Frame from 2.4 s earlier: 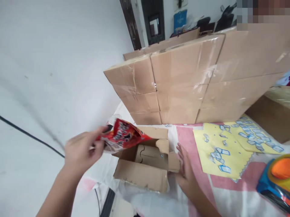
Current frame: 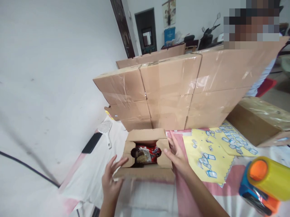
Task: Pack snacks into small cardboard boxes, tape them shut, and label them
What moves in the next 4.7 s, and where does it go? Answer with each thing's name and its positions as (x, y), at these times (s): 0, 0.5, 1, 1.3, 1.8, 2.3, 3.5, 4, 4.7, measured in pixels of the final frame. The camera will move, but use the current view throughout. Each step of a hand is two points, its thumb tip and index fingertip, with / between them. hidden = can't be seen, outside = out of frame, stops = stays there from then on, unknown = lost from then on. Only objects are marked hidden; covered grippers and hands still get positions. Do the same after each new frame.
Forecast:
small taped cardboard box: (147, 157) (148, 162) stops
blue and orange tape dispenser with yellow roll: (265, 183) (265, 183) (270, 188) stops
left hand: (127, 173)/(118, 157) (152, 173)/(152, 158) (162, 169)/(158, 148) (157, 147)/(161, 143) (148, 154)/(150, 158) (146, 155)/(148, 159) (139, 156)/(140, 158) (135, 153)/(133, 156) (127, 146)/(120, 152)
right hand: (163, 148)/(168, 131) (168, 157)/(162, 156) (238, 182)/(235, 174) (167, 154)/(161, 146) (169, 154)/(160, 150) (169, 154)/(160, 150) (169, 158)/(159, 152) (169, 158)/(159, 151) (171, 157)/(161, 150)

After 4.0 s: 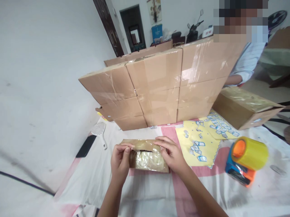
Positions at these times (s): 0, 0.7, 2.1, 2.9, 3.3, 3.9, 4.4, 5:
small taped cardboard box: (145, 156) (144, 154) (144, 154) (144, 154) (144, 155) (146, 150) (145, 150) (142, 156)
left hand: (129, 147)/(128, 150) (120, 142)/(115, 149) (91, 138)/(88, 138) (94, 144)/(89, 144) (91, 145)/(87, 144) (96, 128)/(94, 127) (96, 126)/(93, 125) (111, 132)/(109, 128)
right hand: (162, 148)/(153, 143) (164, 148)/(154, 142) (164, 145)/(157, 142) (164, 145)/(157, 142) (164, 145)/(157, 142) (167, 146)/(161, 143) (166, 145)/(160, 143) (162, 156)/(158, 139)

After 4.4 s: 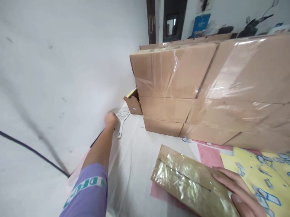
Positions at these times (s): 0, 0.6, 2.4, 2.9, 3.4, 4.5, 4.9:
small taped cardboard box: (193, 183) (201, 204) stops
left hand: (118, 115)/(115, 113) (136, 129)/(134, 124) unknown
right hand: (232, 191)/(213, 178) outside/(223, 179) unknown

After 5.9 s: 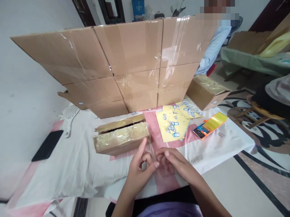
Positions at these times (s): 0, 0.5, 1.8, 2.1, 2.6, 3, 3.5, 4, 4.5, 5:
strip of clear tape: (158, 160) (153, 147) (109, 170) (107, 143) (99, 144) (105, 144) (101, 136) (108, 140) (115, 131) (119, 132)
left hand: (156, 161)/(142, 137) (150, 164)/(141, 145) (116, 155)/(115, 149) (102, 161)/(103, 155) (97, 163)/(94, 158) (95, 156)/(96, 153) (87, 156)/(99, 160) (107, 153)/(94, 138) (111, 140)/(101, 135) (112, 140)/(98, 136)
right hand: (165, 149)/(157, 154) (163, 145)/(160, 133) (80, 157)/(53, 139) (98, 123)/(94, 111) (101, 124)/(91, 103) (112, 100)/(92, 112) (103, 110)/(103, 111) (104, 111)/(100, 112) (114, 118)/(113, 112) (118, 118)/(115, 115)

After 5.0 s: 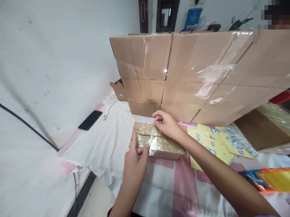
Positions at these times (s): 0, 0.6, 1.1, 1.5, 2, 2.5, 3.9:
strip of clear tape: (153, 136) (152, 136) (152, 136) (153, 138) (154, 136) (154, 136) (151, 129)
left hand: (147, 143)/(133, 131) (148, 144)/(138, 132) (147, 151)/(150, 142) (152, 157)/(150, 145) (148, 167)/(154, 164) (137, 136)/(135, 130) (153, 123)/(154, 124)
right hand: (154, 122)/(153, 118) (155, 121)/(154, 117) (155, 122)/(152, 119) (153, 124)/(157, 131) (187, 130)/(185, 124) (182, 147)/(181, 135) (166, 158)/(184, 130)

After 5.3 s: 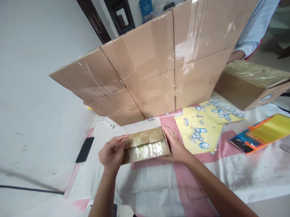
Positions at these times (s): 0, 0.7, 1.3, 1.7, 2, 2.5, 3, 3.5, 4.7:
small taped cardboard box: (144, 146) (144, 146) (144, 147) (141, 147) (140, 147) (141, 146) (139, 146) (143, 142) (148, 141)
strip of clear tape: (129, 143) (126, 143) (125, 144) (121, 151) (119, 152) (118, 151) (116, 152) (94, 156) (136, 147)
left hand: (124, 140)/(121, 145) (122, 140)/(116, 148) (122, 138)/(112, 147) (119, 147)/(108, 158) (117, 146)/(104, 159) (117, 146)/(103, 159) (113, 148)/(100, 162) (100, 143)/(85, 154) (138, 132)/(135, 130)
right hand: (157, 159)/(160, 125) (157, 158)/(160, 125) (157, 158)/(160, 125) (155, 161)/(159, 128) (155, 160)/(159, 127) (155, 159)/(159, 128) (156, 158)/(159, 128) (158, 153)/(165, 123) (156, 155)/(165, 124)

